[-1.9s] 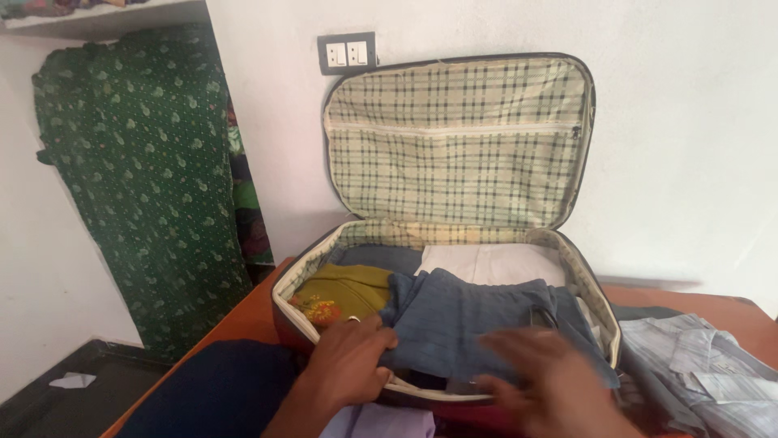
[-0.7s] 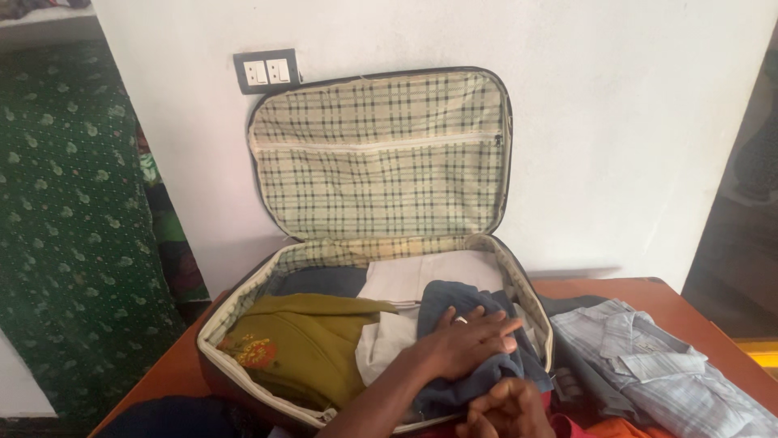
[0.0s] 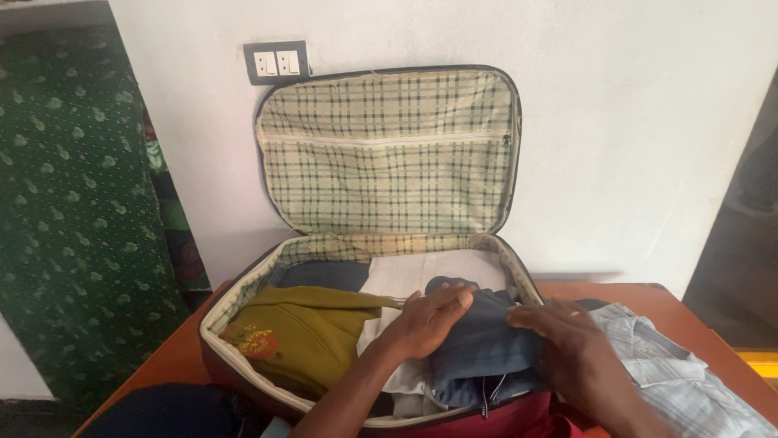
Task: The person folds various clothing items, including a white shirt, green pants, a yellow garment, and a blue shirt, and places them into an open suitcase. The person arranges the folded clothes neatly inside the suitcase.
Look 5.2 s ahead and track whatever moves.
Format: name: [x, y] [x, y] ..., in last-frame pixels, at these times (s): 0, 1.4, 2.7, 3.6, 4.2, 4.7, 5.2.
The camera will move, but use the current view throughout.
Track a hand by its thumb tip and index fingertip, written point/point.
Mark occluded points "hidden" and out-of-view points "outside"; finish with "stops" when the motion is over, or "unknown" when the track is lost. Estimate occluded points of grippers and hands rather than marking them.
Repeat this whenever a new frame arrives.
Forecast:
blue checked garment: [484, 343] [481, 320] [429, 326] [429, 329] [427, 332] [429, 334] [427, 310]
left hand: [464, 303]/[468, 291] [455, 291]/[463, 301] [388, 325]/[357, 287] [390, 327]/[358, 288] [391, 332]/[358, 288] [392, 335]/[359, 290] [380, 301]/[351, 252]
right hand: [545, 355]/[517, 323] [487, 368]/[466, 340] [458, 312]/[476, 267] [459, 311]/[477, 273] [460, 313]/[477, 276] [459, 316]/[478, 274] [449, 280]/[448, 246]

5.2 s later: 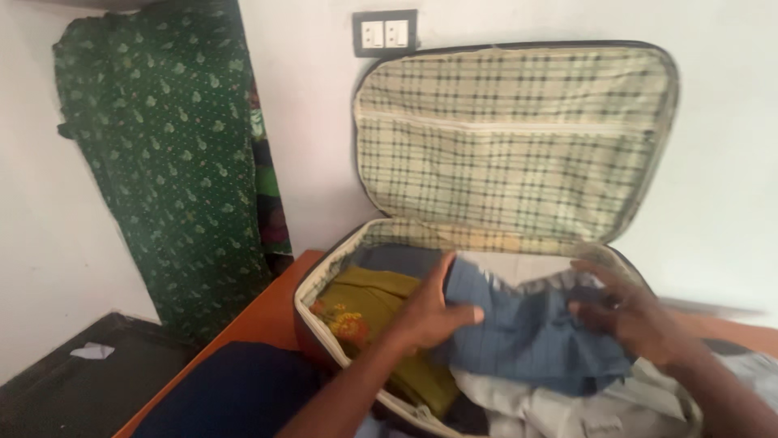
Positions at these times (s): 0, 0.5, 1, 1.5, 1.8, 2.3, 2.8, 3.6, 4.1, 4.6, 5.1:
blue checked garment: [532, 331] [417, 261] [418, 260] [423, 257] [417, 259] [415, 260] [417, 257] [407, 260] [413, 263] [418, 260] [405, 262]
left hand: [480, 312]/[448, 250] [390, 233]/[379, 215] [378, 262]/[373, 247] [382, 252]/[375, 231] [377, 255]/[371, 243] [412, 267]/[403, 247] [413, 268]/[397, 246] [427, 283]/[413, 252] [430, 282]/[418, 252] [427, 282]/[415, 253] [480, 307]/[469, 288]
right hand: [564, 302]/[564, 260] [453, 267]/[449, 253] [451, 269]/[449, 258] [451, 266]/[449, 252] [451, 269]/[449, 254] [450, 272]/[443, 262] [448, 266]/[447, 250] [439, 289]/[438, 262] [548, 304]/[537, 257] [573, 332]/[565, 278] [567, 331]/[561, 277]

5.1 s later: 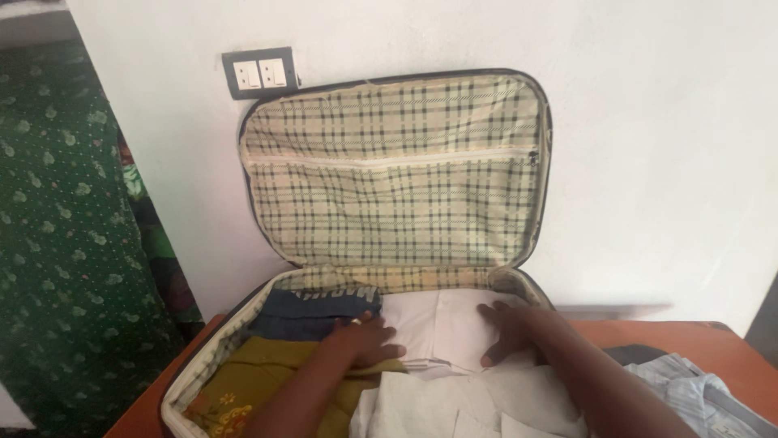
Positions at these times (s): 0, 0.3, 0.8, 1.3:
left hand: [402, 354]/[393, 331] [399, 363]/[389, 338] [402, 363]/[392, 337] [416, 314]/[411, 301]
right hand: [491, 366]/[482, 304] [491, 367]/[482, 307] [495, 374]/[482, 344] [498, 390]/[492, 391]

